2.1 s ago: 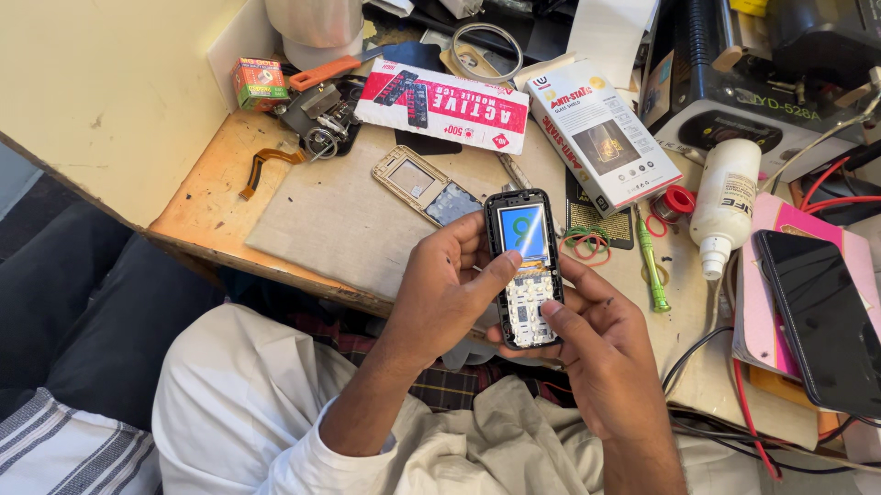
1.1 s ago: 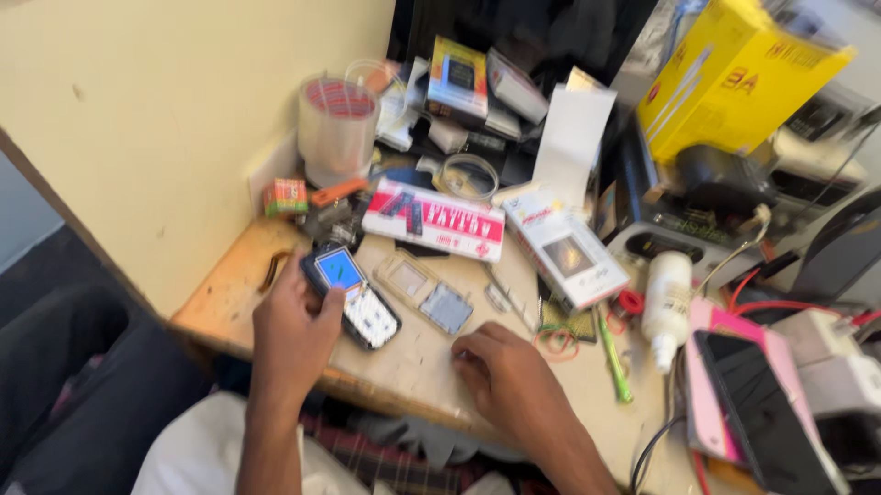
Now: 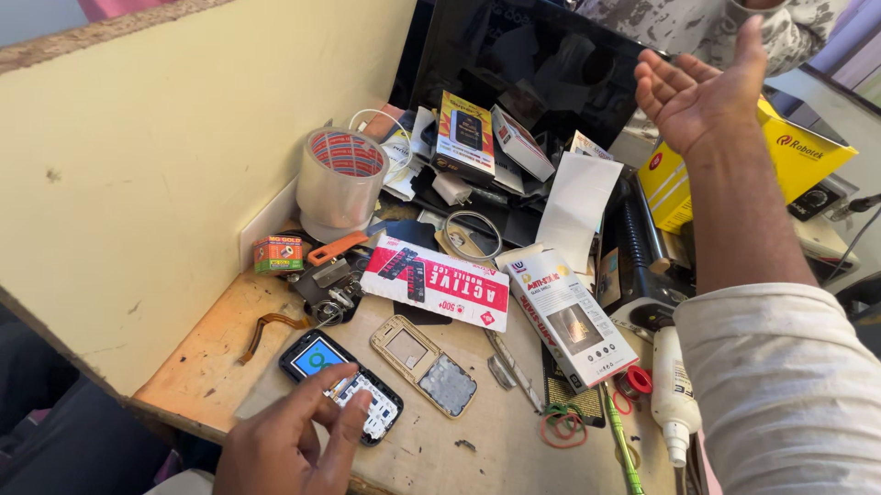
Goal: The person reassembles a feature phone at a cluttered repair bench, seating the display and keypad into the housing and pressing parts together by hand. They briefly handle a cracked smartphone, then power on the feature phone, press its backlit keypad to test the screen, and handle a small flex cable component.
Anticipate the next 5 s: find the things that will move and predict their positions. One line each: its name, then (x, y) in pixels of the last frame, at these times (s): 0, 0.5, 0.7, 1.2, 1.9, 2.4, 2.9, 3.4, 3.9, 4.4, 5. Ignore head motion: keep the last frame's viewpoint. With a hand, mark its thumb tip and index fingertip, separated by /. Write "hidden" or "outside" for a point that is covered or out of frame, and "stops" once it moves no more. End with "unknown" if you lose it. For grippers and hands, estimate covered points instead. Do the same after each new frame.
smartphone with ACTIVE screen film: hidden (660, 165) (580, 407) (564, 430) (526, 399) (532, 409) (534, 411) (525, 412) (534, 418) (529, 422) (543, 416)
cracked black phone back cover: hidden hidden hidden (564, 430) (526, 399) (532, 409) (534, 411) (525, 412) (534, 418) (529, 422) (543, 416)
red rubber bands: hidden (657, 138) (536, 399) (564, 434) (526, 399) (533, 410) (534, 411) (528, 411) (535, 414) (530, 416) (543, 416)
left hand: (369, 398)/(346, 362) (452, 417)/(452, 388) (464, 395)/(497, 371) outside/(508, 387) (540, 473)/(486, 369) (539, 481)/(492, 374) (539, 483)/(490, 376) (534, 484)/(487, 382) (542, 485)/(490, 383) (539, 485)/(489, 386) (550, 489)/(498, 378)
right hand: (760, 21)/(680, 54) (672, 191)/(664, 167) (629, 402)/(590, 361) (636, 409)/(610, 370) (582, 354)/(559, 359) (579, 382)/(565, 375) (590, 395)/(577, 384) (572, 388)/(577, 386) (610, 377)/(601, 383) (571, 395)/(582, 400) (591, 387)/(589, 393)

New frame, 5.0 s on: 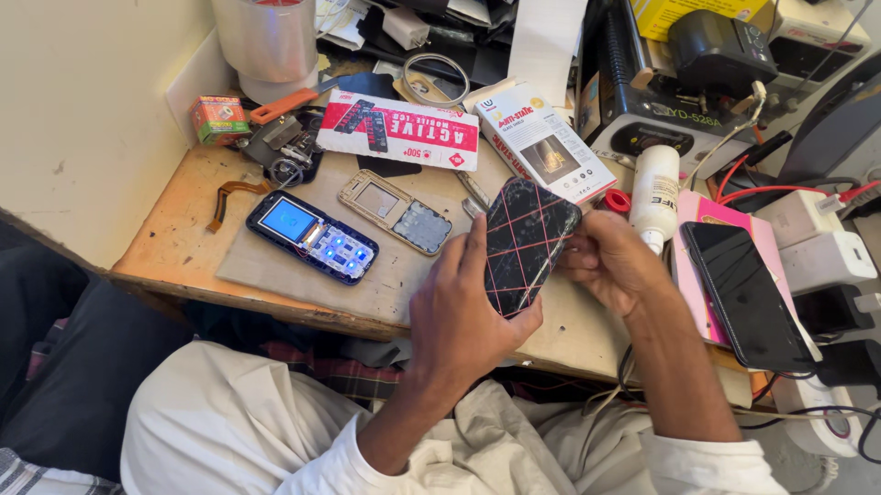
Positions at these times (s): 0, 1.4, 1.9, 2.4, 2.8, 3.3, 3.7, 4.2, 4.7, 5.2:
smartphone with ACTIVE screen film: (526, 246) (548, 258) (546, 260) (545, 247) (537, 103) (488, 60) (494, 55) (494, 57) (444, 77) (447, 65)
cracked black phone back cover: (526, 246) (548, 258) (546, 260) (545, 247) (531, 103) (485, 61) (491, 55) (491, 58) hidden hidden
red rubber bands: (526, 246) (551, 251) (550, 253) (550, 241) (531, 93) (486, 49) (492, 46) (492, 48) (453, 91) (452, 75)
left hand: (534, 302)/(475, 214) (537, 329)/(509, 221) (534, 332)/(508, 223) (540, 312)/(500, 210) (562, 145)/(491, 90) (513, 74)/(483, 26) (501, 49)/(481, 27) (506, 52)/(481, 27) (411, 42)/(445, 18) (412, 39)/(437, 12)
right hand: (574, 216)/(571, 222) (558, 190)/(557, 188) (556, 200)/(561, 198) (612, 201)/(609, 204) (556, 101)/(537, 94) (528, 64)/(487, 40) (516, 76)/(485, 59) (515, 80)/(492, 56) (494, 104)/(475, 94) (485, 144)/(488, 130)

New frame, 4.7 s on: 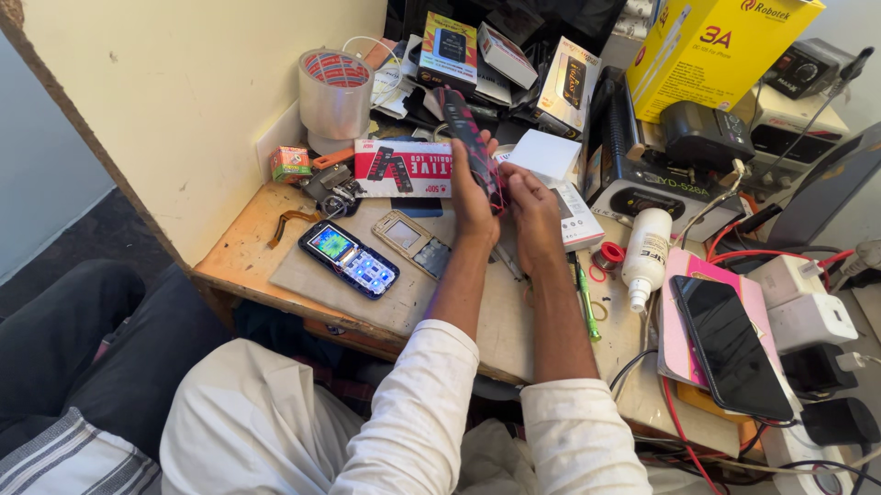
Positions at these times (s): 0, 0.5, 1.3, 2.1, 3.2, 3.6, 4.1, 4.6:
smartphone with ACTIVE screen film: (472, 147) (475, 138) (478, 138) (577, 170) (580, 182) (585, 186) (540, 176) (525, 177)
cracked black phone back cover: hidden hidden (478, 138) (577, 170) (577, 182) (581, 186) hidden hidden
red rubber bands: (479, 158) (479, 146) (474, 128) (577, 165) (574, 171) (588, 166) (551, 206) hidden
left hand: (446, 121)/(476, 103) (447, 119)/(471, 99) (525, 129)/(426, 94) (597, 188)/(564, 114) (595, 188)/(589, 163) (607, 196)/(578, 147) (511, 138)/(563, 129) (465, 133)/(540, 121)
right hand: (514, 171)/(499, 162) (504, 203)/(509, 192) (513, 205)/(519, 197) (615, 89)/(558, 104) (571, 122)/(578, 151) (612, 143)/(608, 134) (601, 199)/(599, 190) (569, 222)/(569, 227)

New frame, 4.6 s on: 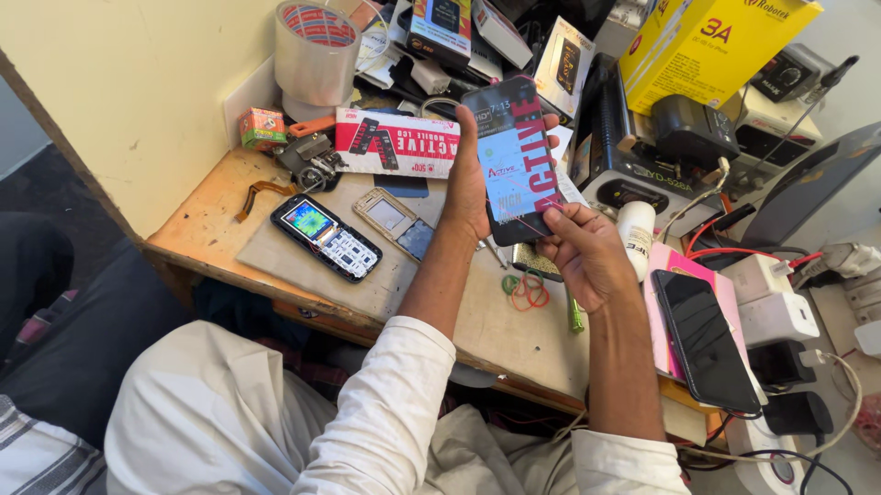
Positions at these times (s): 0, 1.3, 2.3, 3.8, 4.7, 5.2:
smartphone with ACTIVE screen film: (512, 161) (516, 183) (509, 201) (444, 232) (421, 265) (415, 277)
cracked black phone back cover: hidden hidden hidden (444, 232) (421, 265) (415, 277)
left hand: (455, 109)/(532, 103) (482, 107)/(543, 125) (459, 120)/(513, 129) (414, 198)/(463, 181) (401, 243)/(416, 200) (372, 247)/(419, 212)
right hand: (553, 211)/(553, 215) (551, 164)/(556, 163) (448, 123)/(461, 136) (467, 316)/(468, 271) (551, 291)/(556, 280) (488, 234)/(490, 217)

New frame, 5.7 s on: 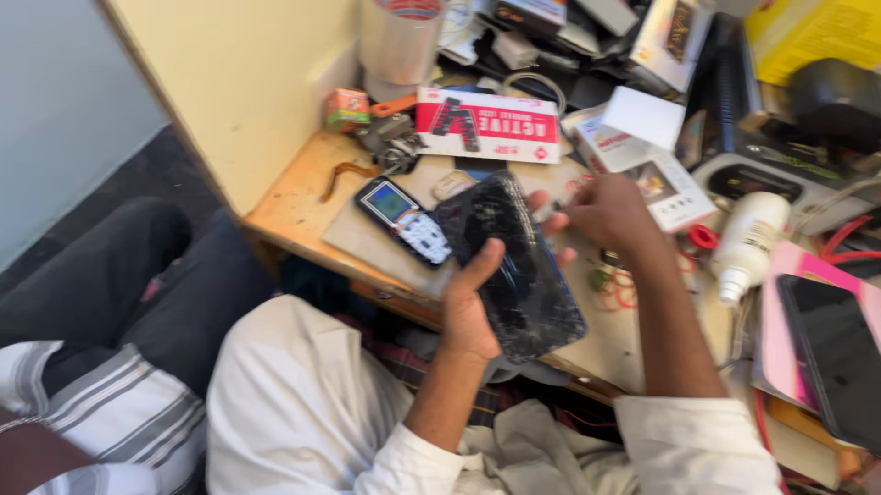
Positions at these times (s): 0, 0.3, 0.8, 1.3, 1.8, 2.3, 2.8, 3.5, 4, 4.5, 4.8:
smartphone with ACTIVE screen film: (511, 267) (513, 265) (514, 273) (512, 274) (524, 276) (540, 286) (536, 274) (537, 279) (540, 275) (534, 268) (533, 254)
cracked black phone back cover: (511, 267) (513, 265) (514, 273) (512, 274) (524, 276) (540, 286) (536, 274) (537, 279) (540, 275) (534, 268) (533, 254)
small flat metal pry blade: (551, 210) (598, 240) (588, 295) (583, 304) (592, 312) (592, 342) (592, 329) (593, 340) (601, 331) (595, 314) (628, 270)
left hand: (493, 243)/(515, 191) (511, 245)/(515, 187) (514, 257)/(520, 200) (524, 263)/(529, 210) (533, 252)/(541, 210) (526, 218)/(578, 219) (494, 199)/(570, 206) (495, 200)/(574, 213) (499, 199)/(570, 211) (484, 195)/(552, 196) (499, 186)/(553, 201)
right hand: (569, 215)/(577, 214) (613, 257)/(611, 246) (584, 312)/(586, 298) (582, 325)/(584, 315) (593, 331)/(591, 318) (597, 347)/(595, 344) (590, 332)/(585, 336) (600, 337)/(593, 341) (606, 328)/(602, 332) (603, 308)/(592, 309) (604, 281)/(626, 258)

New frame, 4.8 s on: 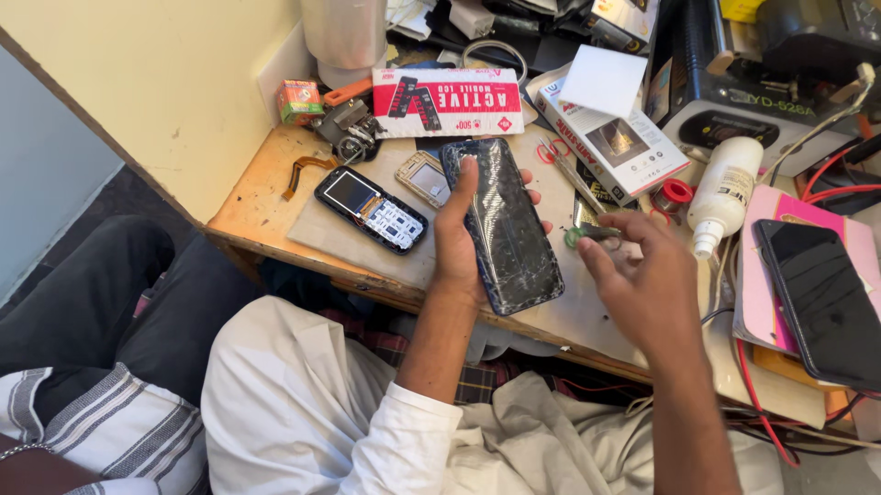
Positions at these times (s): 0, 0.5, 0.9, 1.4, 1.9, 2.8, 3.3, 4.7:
smartphone with ACTIVE screen film: (502, 227) (506, 198) (509, 197) (510, 204) (522, 195) (485, 191) (475, 196) (501, 162)
cracked black phone back cover: (502, 227) (506, 198) (509, 197) (510, 204) (523, 193) (421, 210) (457, 207) (683, 240)
small flat metal pry blade: (595, 232) hidden hidden hidden hidden (583, 247) hidden hidden
left hand: (459, 161)/(518, 171) (472, 155)/(504, 141) (472, 156)/(504, 138) (439, 162)/(502, 140) (438, 159)/(491, 131) (447, 167)/(485, 137) (415, 169)/(452, 136) (456, 97)/(510, 103)
right hand: (577, 246)/(598, 220) (509, 298)/(553, 215) (513, 297)/(549, 216) (524, 259)/(548, 227) (555, 228)/(571, 228) (447, 276)/(445, 243) (488, 253)/(496, 236) (739, 250)/(743, 224)

